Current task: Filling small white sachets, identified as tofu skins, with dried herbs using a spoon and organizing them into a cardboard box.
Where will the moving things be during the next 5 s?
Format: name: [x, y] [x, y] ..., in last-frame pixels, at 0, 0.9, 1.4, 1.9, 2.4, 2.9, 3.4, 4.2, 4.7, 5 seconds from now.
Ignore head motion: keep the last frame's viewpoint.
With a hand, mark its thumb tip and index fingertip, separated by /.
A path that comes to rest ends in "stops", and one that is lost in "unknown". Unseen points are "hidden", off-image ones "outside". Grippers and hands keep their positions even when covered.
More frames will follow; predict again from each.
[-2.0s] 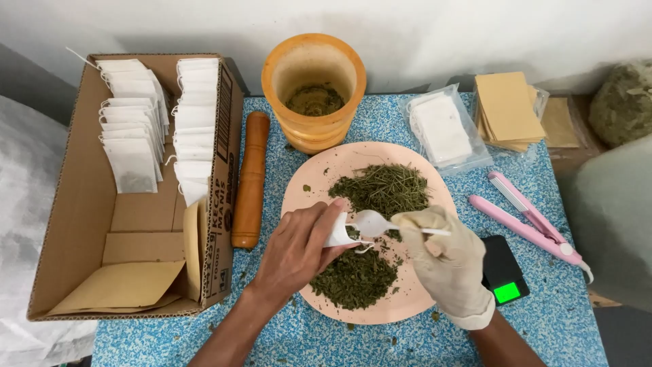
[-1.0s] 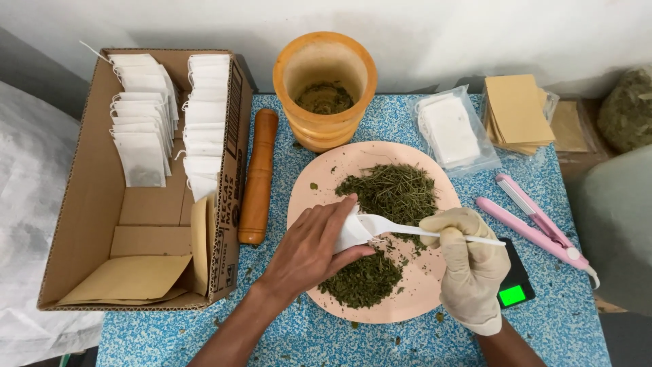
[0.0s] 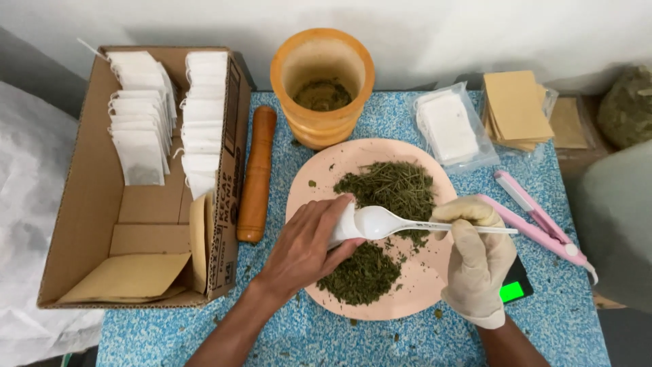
white plastic spoon: [416, 225] [385, 216] [383, 226] [392, 226] [425, 218] [408, 222] [378, 232] [380, 211] [381, 219] [385, 220]
white drawstring sachet: [344, 224] [336, 219] [333, 218] [338, 225] [339, 236] [345, 237] [344, 234] [333, 223] [329, 223] [331, 229]
left hand: [360, 241]/[349, 199] [351, 236]/[341, 191] [354, 233]/[337, 187] [353, 242]/[345, 198] [351, 253]/[341, 209] [359, 258]/[347, 210] [359, 255]/[346, 205] [343, 239]/[338, 199] [342, 239]/[333, 199] [347, 245]/[336, 203]
right hand: [458, 222]/[439, 214] [406, 197]/[389, 205] [402, 203]/[388, 214] [413, 198]/[398, 214] [463, 184]/[439, 207] [444, 201]/[423, 213] [376, 234]/[368, 224] [398, 194]/[381, 201] [398, 195]/[382, 212] [403, 192]/[385, 211]

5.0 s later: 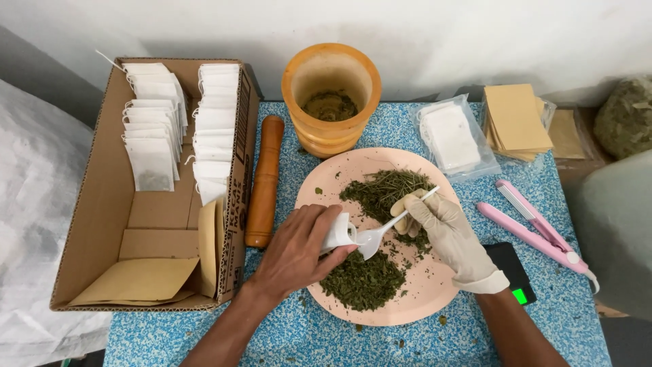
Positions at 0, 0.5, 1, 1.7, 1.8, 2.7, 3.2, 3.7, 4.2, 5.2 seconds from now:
white plastic spoon: [390, 223] [417, 209] [433, 197] [395, 244] [399, 245] [390, 246] [393, 254] stops
white drawstring sachet: [338, 232] [342, 235] [345, 231] [342, 229] [340, 227] [336, 224] [340, 228] [347, 234] [362, 236] [362, 228]
left hand: [354, 248]/[343, 207] [355, 251]/[345, 208] [358, 249]/[348, 207] [357, 250]/[344, 204] [357, 248]/[342, 203] [350, 237]/[337, 201] [354, 243]/[342, 204] [364, 258]/[352, 209] [350, 232]/[350, 232] [349, 229]/[345, 234]
right hand: [408, 196]/[391, 215] [459, 173]/[431, 193] [480, 170]/[450, 186] [419, 261]/[399, 242] [427, 261]/[406, 242] [412, 274]/[397, 252] [413, 273]/[413, 249] [372, 234]/[367, 220] [375, 224]/[372, 216] [358, 239]/[359, 216]

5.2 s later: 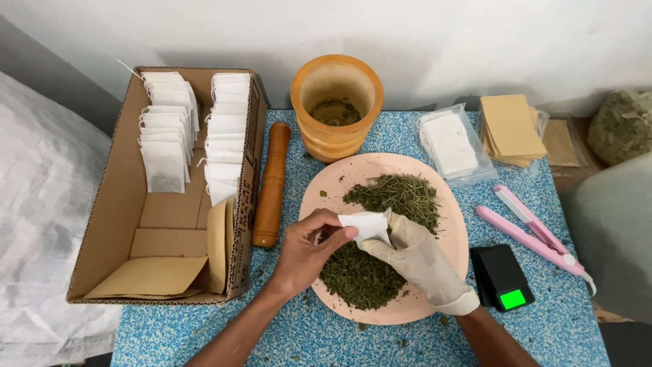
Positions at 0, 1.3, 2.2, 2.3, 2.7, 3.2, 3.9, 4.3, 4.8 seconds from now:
white drawstring sachet: [365, 227] [363, 228] [370, 243] [385, 244] [507, 251] [506, 248] [510, 247] [452, 231] [356, 222]
left hand: [353, 229]/[348, 233] [357, 236]/[350, 243] [365, 246]/[369, 242] [362, 247]/[366, 238] [358, 242]/[365, 228] [357, 236]/[365, 230] [354, 236]/[363, 229] [383, 247]/[387, 227] [346, 223]/[348, 222]
right hand: [361, 238]/[362, 217] [359, 235]/[362, 215] [370, 234]/[368, 232] [390, 227]/[387, 222] [514, 237]/[504, 242] [534, 249]/[554, 257] [533, 239]/[553, 246] [464, 234]/[476, 225] [357, 222]/[365, 190]

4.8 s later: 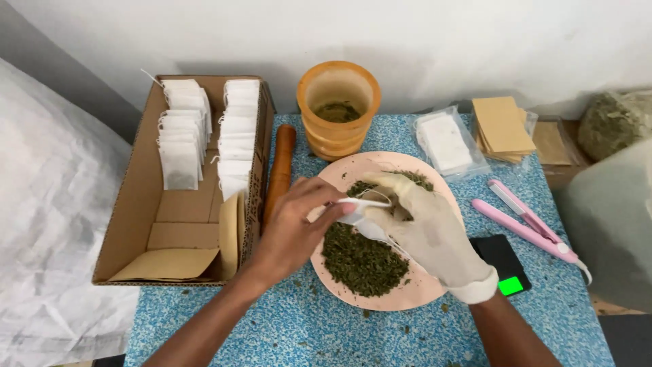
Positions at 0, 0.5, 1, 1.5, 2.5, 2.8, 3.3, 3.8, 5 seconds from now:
white drawstring sachet: [357, 208] [189, 153] [185, 173] [184, 160] [190, 167] stops
clear plastic pack of empty sachets: [447, 144] [447, 144] [447, 144] [447, 144] [447, 144] [447, 144] [449, 135] [440, 132] [447, 134]
left hand: [348, 208]/[349, 207] [184, 143]/[175, 136] [180, 193]/[169, 128] [184, 178]/[169, 125] [351, 193]/[349, 178] [459, 164]/[462, 160] [455, 162]/[454, 161] [471, 149]/[469, 150] [461, 158]/[462, 150]
right hand: [358, 207]/[364, 179] [199, 146]/[196, 137] [184, 158]/[184, 152] [192, 155]/[197, 146] [387, 192]/[370, 179] [465, 186]/[469, 184] [465, 187]/[467, 165] [446, 182]/[453, 168] [464, 170]/[466, 166]

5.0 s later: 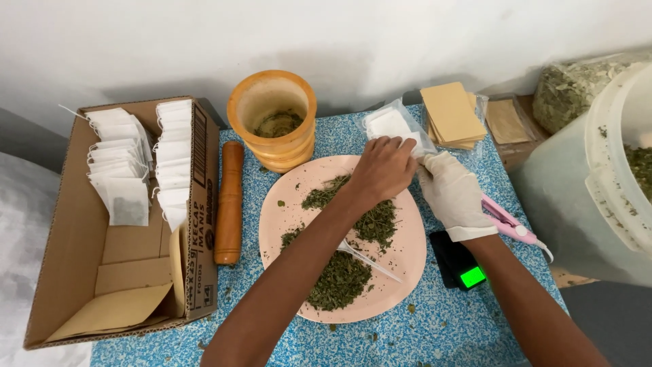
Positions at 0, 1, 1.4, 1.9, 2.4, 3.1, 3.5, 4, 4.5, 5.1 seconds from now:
white drawstring sachet: [419, 148] [433, 158] [450, 161] [451, 159] [449, 158] [367, 198] [337, 205] [344, 209] [341, 219] [347, 237]
left hand: [411, 156]/[413, 147] [411, 164]/[411, 152] [432, 167]/[413, 137] [409, 164]/[412, 160] [425, 165]/[413, 163] [347, 204]/[345, 199] [341, 220]/[333, 215] [345, 230]/[346, 223] [346, 226]/[340, 217] [341, 235]/[352, 231]
right hand: [418, 167]/[420, 162] [451, 167]/[449, 161] [484, 165]/[495, 195] [481, 166]/[492, 196] [483, 166]/[475, 167] [401, 195]/[397, 182] [337, 228]/[339, 216] [342, 237]/[349, 227] [350, 229]/[352, 225] [353, 235]/[360, 244]

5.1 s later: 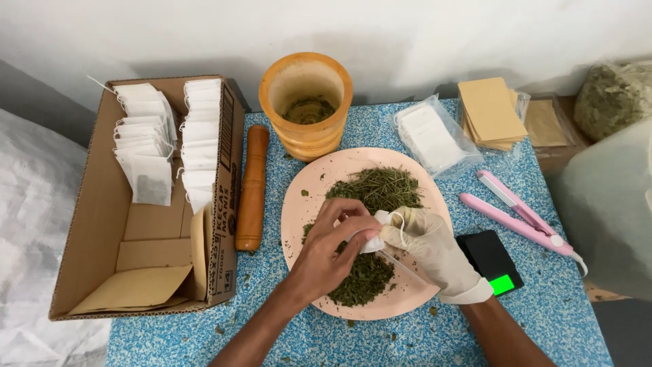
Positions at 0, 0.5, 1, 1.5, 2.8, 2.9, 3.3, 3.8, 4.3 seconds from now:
white drawstring sachet: [375, 232] [373, 232] [371, 233] [365, 224] [364, 222] [365, 223] stops
left hand: [371, 230]/[382, 228] [367, 226]/[377, 217] [366, 229]/[377, 225] [362, 222]/[367, 217] [364, 226]/[363, 220] [364, 228]/[364, 221] [364, 227]/[363, 220] [365, 230]/[365, 222] [366, 229]/[374, 219]
right hand: [379, 231]/[386, 240] [377, 231]/[376, 235] [377, 233]/[374, 235] [385, 221]/[389, 215] [390, 228]/[385, 228] [390, 228]/[387, 230] [388, 229]/[382, 222] [382, 238]/[367, 225] [362, 240]/[360, 232]

